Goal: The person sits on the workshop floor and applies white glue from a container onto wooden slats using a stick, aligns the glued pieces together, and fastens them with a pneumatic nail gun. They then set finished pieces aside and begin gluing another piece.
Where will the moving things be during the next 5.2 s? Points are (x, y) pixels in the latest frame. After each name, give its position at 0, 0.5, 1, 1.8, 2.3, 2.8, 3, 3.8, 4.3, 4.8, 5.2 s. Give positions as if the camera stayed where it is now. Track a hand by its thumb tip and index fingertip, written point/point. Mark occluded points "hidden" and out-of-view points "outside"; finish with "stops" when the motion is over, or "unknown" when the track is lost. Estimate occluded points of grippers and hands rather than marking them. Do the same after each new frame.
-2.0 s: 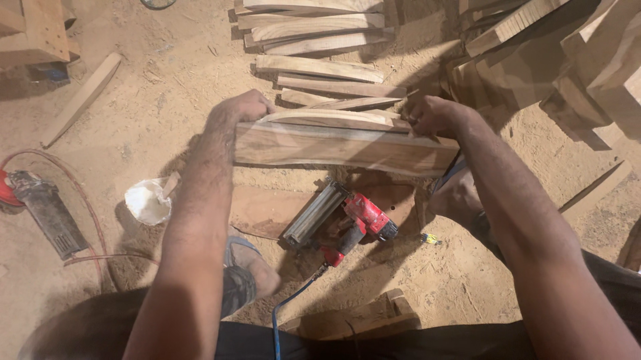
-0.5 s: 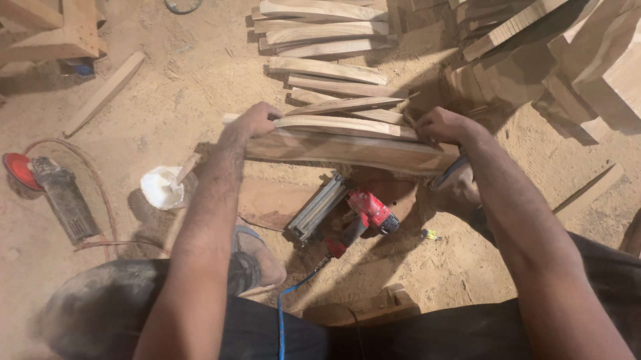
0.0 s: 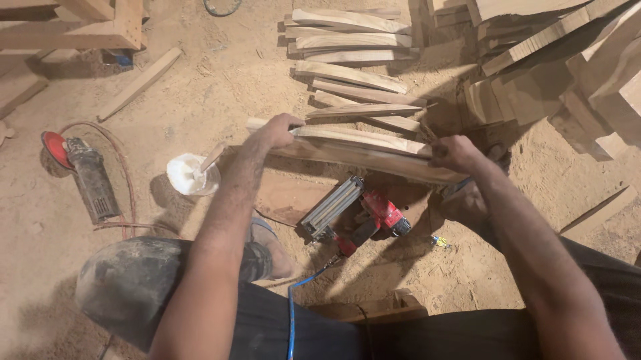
curved wooden slat: (361, 138) (360, 154) stops
thin reddish-brown board: (309, 200) (309, 200) (309, 200) (309, 200) (309, 200) (332, 207) (332, 211) (321, 213) (537, 83) (389, 179) (343, 177)
red pneumatic nail gun: (359, 217) (359, 217) (359, 217) (355, 219) (388, 253) (401, 267) stops
left hand: (297, 140)/(309, 124) (301, 148)/(304, 133) (290, 138)/(301, 118) (304, 216)/(314, 184) (317, 235)/(337, 192) (319, 212)/(332, 180) (314, 214)/(329, 183) (330, 200)/(336, 195) (480, 159)/(476, 129) (400, 196)/(401, 180) (271, 169)/(260, 177)
right hand: (425, 166)/(426, 148) (425, 169)/(429, 163) (430, 170)/(428, 153) (357, 219)/(386, 184) (392, 262)/(425, 247) (428, 229)/(454, 207) (420, 226)/(433, 222) (561, 153)/(555, 146) (539, 201)/(558, 179) (471, 193)/(472, 182) (396, 190)/(403, 190)

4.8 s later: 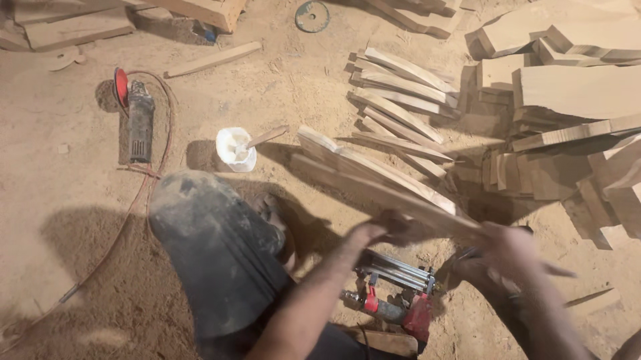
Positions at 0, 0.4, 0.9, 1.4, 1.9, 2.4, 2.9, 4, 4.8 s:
thin reddish-brown board: (421, 210) (375, 196) (391, 173) (401, 178) (419, 180) (414, 179) (415, 180) (407, 169) (406, 168)
left hand: (416, 233)/(419, 220) (303, 174)/(287, 179) (300, 137)/(288, 128) (300, 138)/(281, 136) (303, 139)/(298, 135) (303, 136)/(284, 135) (301, 137)/(281, 134) (286, 137)/(267, 131) (283, 141)/(266, 140)
right hand: (478, 252)/(481, 242) (408, 229)/(414, 231) (423, 222)/(429, 221) (470, 251)/(485, 254) (469, 239)/(471, 231) (474, 235)/(476, 234) (471, 240)/(473, 234) (467, 229)/(468, 225) (467, 229)/(466, 230)

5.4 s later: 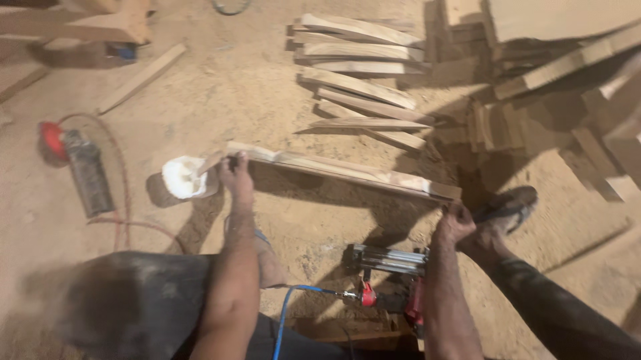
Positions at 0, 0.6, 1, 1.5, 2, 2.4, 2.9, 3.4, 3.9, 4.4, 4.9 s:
curved wooden slat: (353, 170) (353, 170) (353, 170) (348, 167) (351, 167) (351, 167) (356, 163) (424, 114) (361, 148) (348, 160) (345, 164)
right hand: (459, 192)/(455, 194) (463, 185)/(459, 187) (464, 188)/(463, 188) (367, 159)/(370, 146) (354, 162)/(356, 149) (345, 167)/(356, 157) (346, 163)/(350, 145) (466, 88)/(471, 81) (417, 141)/(407, 144) (395, 161)/(386, 166) (390, 169)/(402, 161)

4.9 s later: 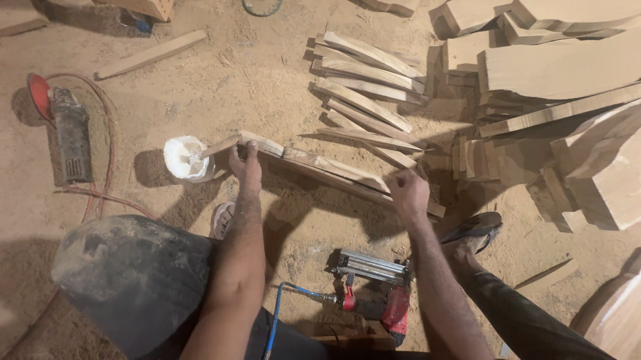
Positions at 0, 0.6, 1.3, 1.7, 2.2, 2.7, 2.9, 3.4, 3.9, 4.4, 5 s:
curved wooden slat: (348, 172) (348, 175) (335, 177) (341, 177) (351, 173) (355, 168) (357, 166) (358, 163) (366, 169) (368, 166) (368, 163)
thin reddish-brown board: (335, 184) (332, 184) (322, 185) (326, 186) (337, 183) (338, 179) (341, 179) (345, 178) (333, 169) stops
left hand: (253, 138)/(231, 142) (251, 138)/(230, 141) (245, 142)/(225, 143) (247, 140)/(227, 140) (254, 132)/(239, 130) (256, 129)/(241, 126) (258, 129)/(246, 126) stops
right hand: (383, 185)/(393, 179) (373, 190)/(372, 181) (362, 196)/(369, 177) (363, 190)/(367, 178) (372, 184)/(370, 182) (369, 181)/(374, 181) (372, 183)/(379, 184) (369, 184)/(377, 167) (321, 165)/(315, 149) (330, 163)/(324, 149) (321, 152)/(319, 143)

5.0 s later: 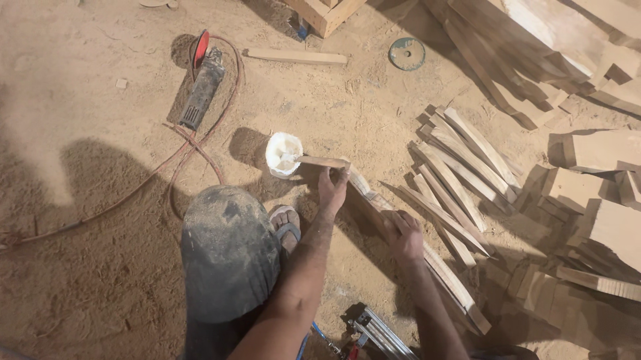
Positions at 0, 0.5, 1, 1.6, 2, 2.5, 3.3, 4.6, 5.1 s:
curved wooden slat: (424, 248) (425, 247) (424, 247) (410, 255) (400, 258) (394, 255) (408, 256) (410, 263) (371, 272)
thin reddish-brown board: (391, 234) (392, 236) (392, 236) (383, 245) (369, 243) (365, 242) (383, 250) (358, 270) (353, 281)
left hand: (349, 167)/(333, 155) (349, 167)/(330, 157) (348, 167)/(328, 158) (339, 174)/(324, 164) (328, 173)/(313, 162) (324, 175)/(301, 166) (335, 171)/(317, 160) (335, 219)/(331, 213) (354, 267)/(372, 259)
right hand: (389, 217)/(391, 208) (402, 215)/(398, 215) (399, 216)/(399, 214) (387, 242)/(401, 226) (379, 251)/(392, 228) (379, 250)/(387, 226) (387, 231)/(387, 232) (433, 284)/(424, 282) (417, 300)/(408, 295)

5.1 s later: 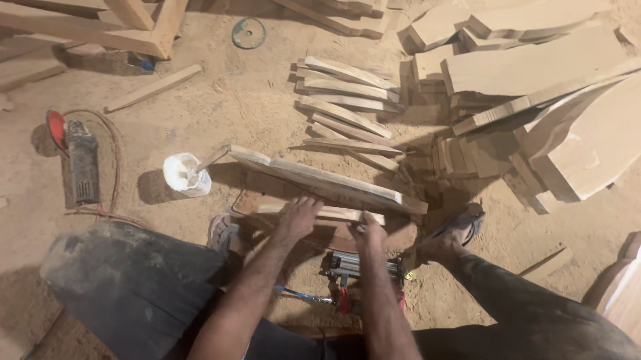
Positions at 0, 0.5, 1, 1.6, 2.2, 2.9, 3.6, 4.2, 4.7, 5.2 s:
curved wooden slat: (322, 212) (314, 218) (305, 216) stops
wooden glue stick: (210, 160) (210, 160) (200, 152) (227, 171) (327, 204) (440, 246) (404, 231) (365, 205) (315, 181) (323, 182)
white glue container: (186, 174) (186, 174) (182, 162) (183, 161) (185, 175) stops
left hand: (309, 218)/(320, 203) (304, 213)/(308, 202) (211, 176)/(175, 182) (212, 173)/(184, 176) (225, 189)/(218, 186) (378, 214)/(386, 195) (267, 185)/(255, 155) (262, 178)/(250, 151) (256, 176)/(243, 149) (255, 171)/(243, 145)
right hand: (366, 209)/(361, 211) (361, 214)/(360, 219) (205, 152)/(210, 143) (246, 168)/(259, 173) (349, 236)/(351, 229) (431, 283)/(434, 279) (413, 258)/(419, 251) (379, 229)/(380, 219) (333, 197)/(333, 189) (336, 205)/(339, 197)

